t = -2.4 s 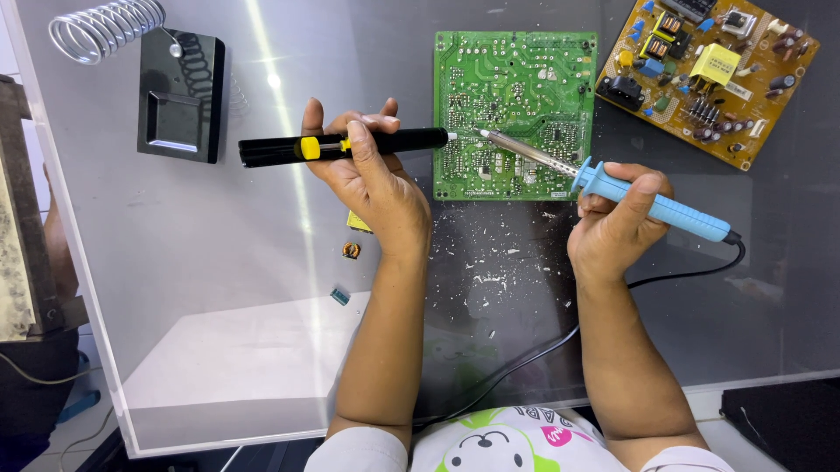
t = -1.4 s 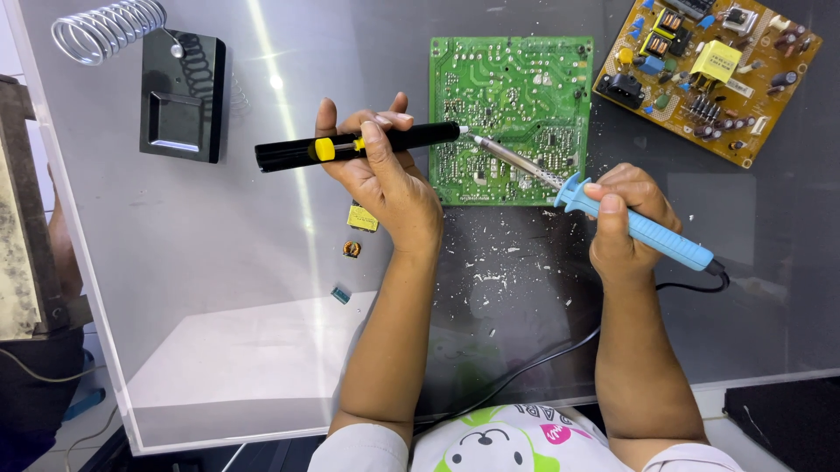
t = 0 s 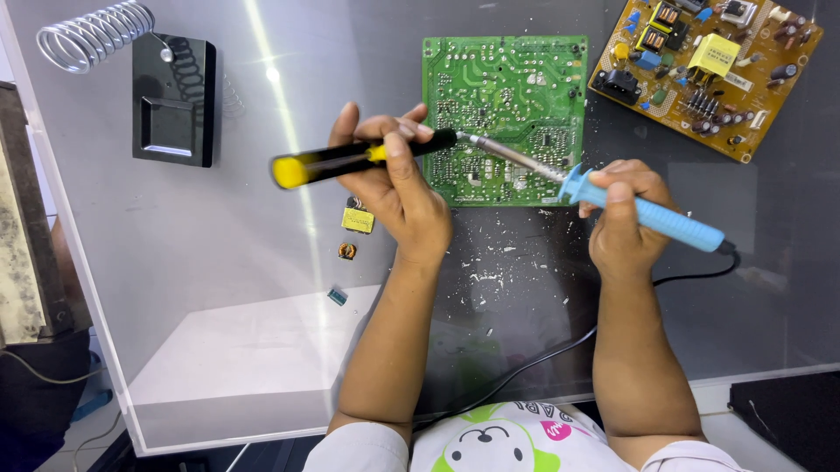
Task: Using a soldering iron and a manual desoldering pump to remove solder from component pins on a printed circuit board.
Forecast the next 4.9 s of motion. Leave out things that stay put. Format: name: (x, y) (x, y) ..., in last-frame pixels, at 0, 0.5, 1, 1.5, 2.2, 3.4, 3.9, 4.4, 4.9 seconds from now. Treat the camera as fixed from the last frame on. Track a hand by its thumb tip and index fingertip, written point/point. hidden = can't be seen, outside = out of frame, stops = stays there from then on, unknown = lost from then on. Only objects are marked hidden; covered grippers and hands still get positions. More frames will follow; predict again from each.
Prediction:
black and yellow desoldering pump: (367, 155) (306, 179) (307, 173) (314, 155) (271, 145) (338, 127) stops
blue-handled soldering iron: (598, 195) (633, 176) (623, 180) (636, 159) (678, 136) (621, 128) (622, 131) (622, 131) (628, 146)
left hand: (392, 137)/(348, 110) (189, 229)/(312, 200) (259, 160)/(265, 132) (282, 145)/(299, 118) (288, 133)/(237, 105) (360, 117)/(316, 77) stops
right hand: (616, 182)/(595, 184) (688, 164)/(643, 170) (667, 168)/(626, 173) (695, 164)/(651, 152) (685, 144)/(693, 126) (655, 95)/(612, 127) (659, 97)/(617, 129) (660, 97)/(620, 129) (641, 115)/(617, 134)

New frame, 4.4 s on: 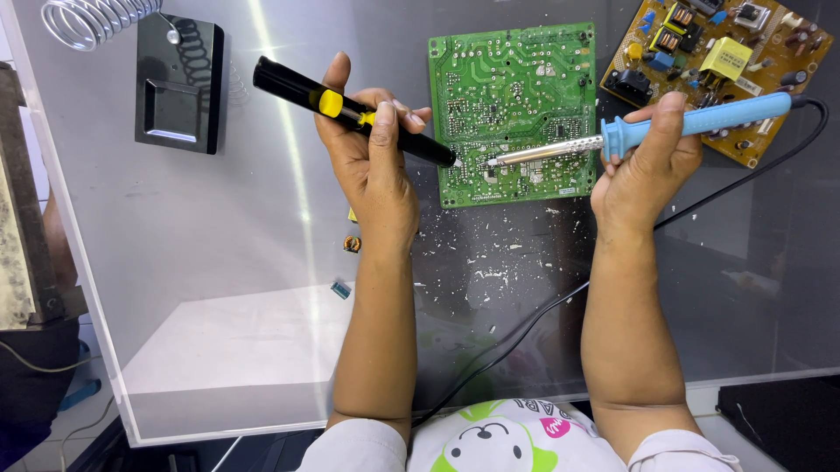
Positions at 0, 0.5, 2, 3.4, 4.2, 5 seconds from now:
black and yellow desoldering pump: (357, 117) (357, 118) (325, 177) (358, 154) (383, 137) (384, 144)
blue-handled soldering iron: (635, 132) (642, 147) (670, 156) (642, 165) (633, 200) (730, 145)
left hand: (383, 109)/(339, 66) (381, 109)/(336, 63) (211, 207)/(346, 208) (318, 144)/(351, 120) (413, 136)/(386, 96) (378, 132)/(414, 123)
right hand: (676, 99)/(633, 130) (657, 117)/(631, 135) (714, 118)/(681, 145) (649, 133)/(635, 155) (612, 196)/(611, 196) (800, 125)/(748, 137)

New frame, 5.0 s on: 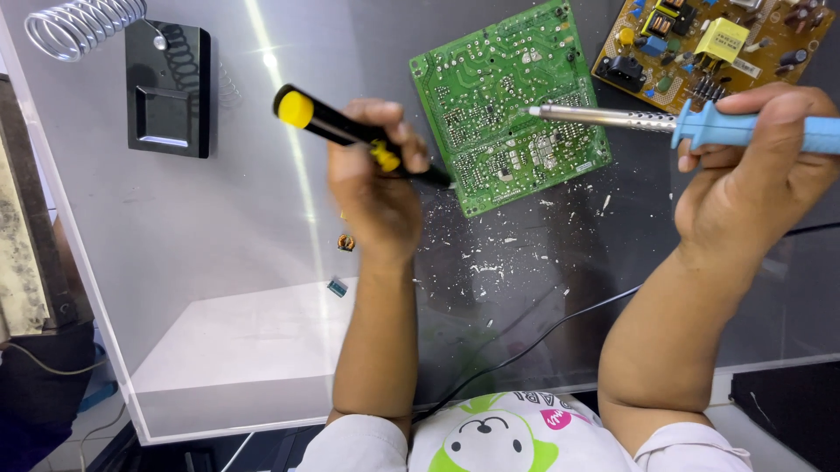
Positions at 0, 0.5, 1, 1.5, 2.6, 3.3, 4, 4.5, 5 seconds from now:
black and yellow desoldering pump: (364, 140) (307, 162) (306, 154) (337, 122) (338, 125) (354, 124) (357, 124) (357, 123) (371, 127)
blue-handled soldering iron: (719, 128) (755, 115) (731, 130) (739, 118) (667, 121) (650, 126) (643, 132) (617, 157) (620, 159)
left hand: (356, 129)/(393, 119) (271, 148)/(280, 110) (290, 152)/(282, 120) (366, 116)/(312, 78) (360, 118)/(301, 84) (374, 118)/(319, 82) (379, 118)/(321, 80) (381, 118)/(322, 81) (392, 122)/(337, 84)
right hand: (788, 105)/(739, 119) (825, 93)/(760, 110) (782, 86)/(740, 120) (813, 91)/(750, 113) (702, 89)/(675, 108) (684, 90)/(653, 115) (666, 97)/(646, 117) (615, 125)/(619, 147) (606, 131)/(618, 146)

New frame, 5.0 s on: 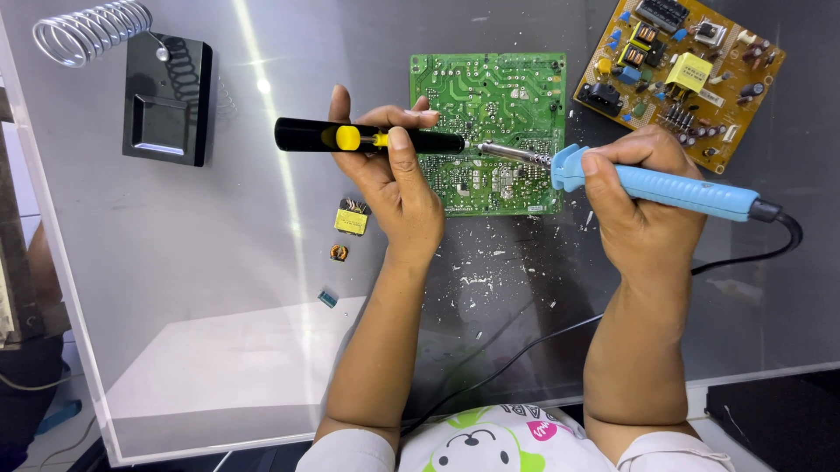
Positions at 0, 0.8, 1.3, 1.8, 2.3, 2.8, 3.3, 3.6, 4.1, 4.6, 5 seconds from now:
black and yellow desoldering pump: (371, 139) (358, 143) (316, 169) (323, 156) (331, 149) (331, 151) (336, 141) (355, 145) (375, 146) (382, 160) (320, 168)
blue-handled soldering iron: (605, 176) (639, 162) (634, 162) (621, 162) (617, 162) (616, 162) (613, 166) (607, 171) (610, 170) (645, 160) (631, 162)
left hand: (392, 135)/(340, 97) (352, 151)/(374, 118) (256, 156)/(303, 144) (264, 158)/(300, 133) (293, 151)/(316, 124) (353, 145)/(324, 124) (347, 125)/(310, 95) (362, 130)/(323, 104) (386, 132)/(347, 106) (407, 154)/(393, 129) (247, 154)/(328, 181)
right hand: (592, 150)/(603, 164) (641, 133)/(638, 149) (640, 132)/(633, 146) (626, 133)/(617, 148) (621, 133)/(614, 146) (619, 135)/(613, 146) (607, 142)/(608, 155) (597, 153)/(603, 157) (597, 157)/(599, 153) (644, 137)/(637, 144) (629, 138)/(624, 144)

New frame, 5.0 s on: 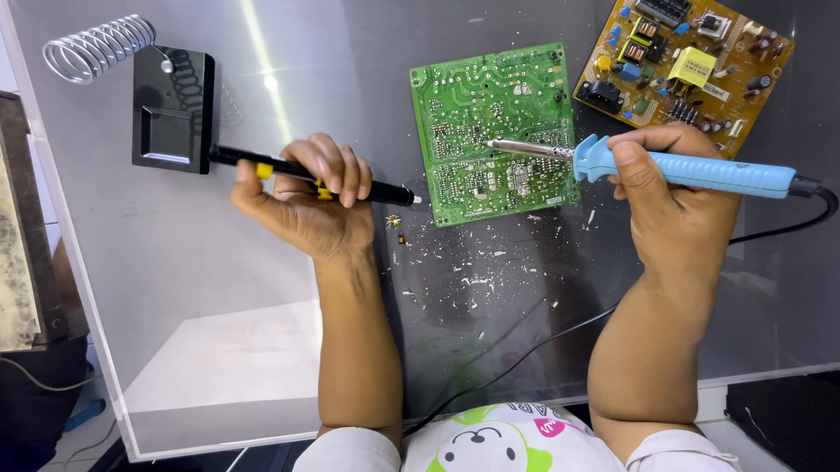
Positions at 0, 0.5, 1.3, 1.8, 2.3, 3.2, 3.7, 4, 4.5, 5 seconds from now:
black and yellow desoldering pump: (315, 176) (324, 163) (354, 163) (355, 164) (362, 165) (389, 141) (403, 139) (398, 132) (373, 217) (326, 382)
blue-handled soldering iron: (626, 163) (623, 165) (616, 164) (618, 164) (612, 161) (608, 165) (630, 158) (685, 150) (681, 145) (642, 144)
left hand: (244, 165)/(324, 188) (276, 167)/(308, 131) (369, 165)/(353, 128) (373, 167)/(352, 127) (392, 163)/(347, 126) (423, 136)/(378, 96) (434, 134)/(396, 93) (430, 125)/(397, 89) (296, 464)/(468, 442) (288, 439)/(412, 452)
right hand: (623, 139)/(619, 144) (623, 142)/(617, 148) (615, 143)/(611, 146) (613, 142)/(612, 145) (615, 131)/(617, 148) (604, 137)/(609, 156) (629, 129)/(633, 146) (699, 120)/(687, 131) (713, 119)/(693, 131) (661, 121)/(657, 133)

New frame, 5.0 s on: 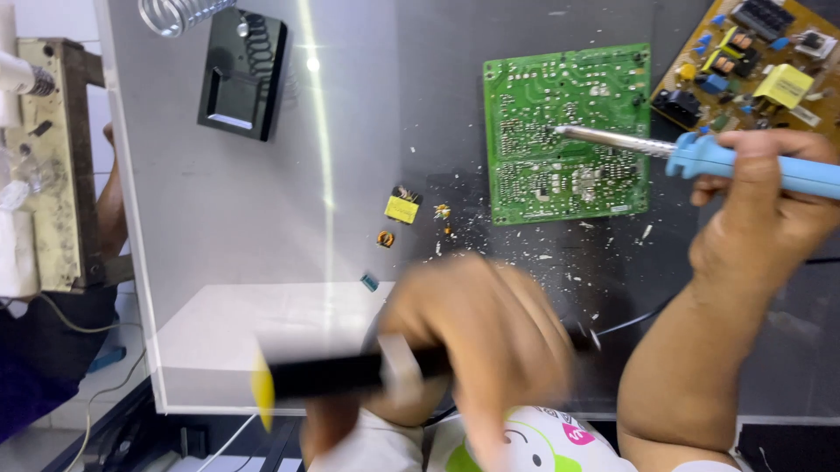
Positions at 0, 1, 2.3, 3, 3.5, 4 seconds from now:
black and yellow desoldering pump: (413, 363) (415, 103) (416, 104) (417, 104) stops
blue-handled soldering iron: (724, 161) (676, 151) (678, 138) (675, 138) (629, 191) (600, 215)
left hand: (376, 414)/(499, 447) (439, 88)/(414, 52) (438, 89)/(412, 54) (439, 89)/(410, 54) (449, 92)/(419, 54) (448, 91)/(419, 53)
right hand: (752, 139)/(744, 151) (701, 128)/(678, 139) (684, 115)/(674, 124) (682, 117)/(675, 124) (613, 171)/(622, 169) (570, 216)/(584, 204)

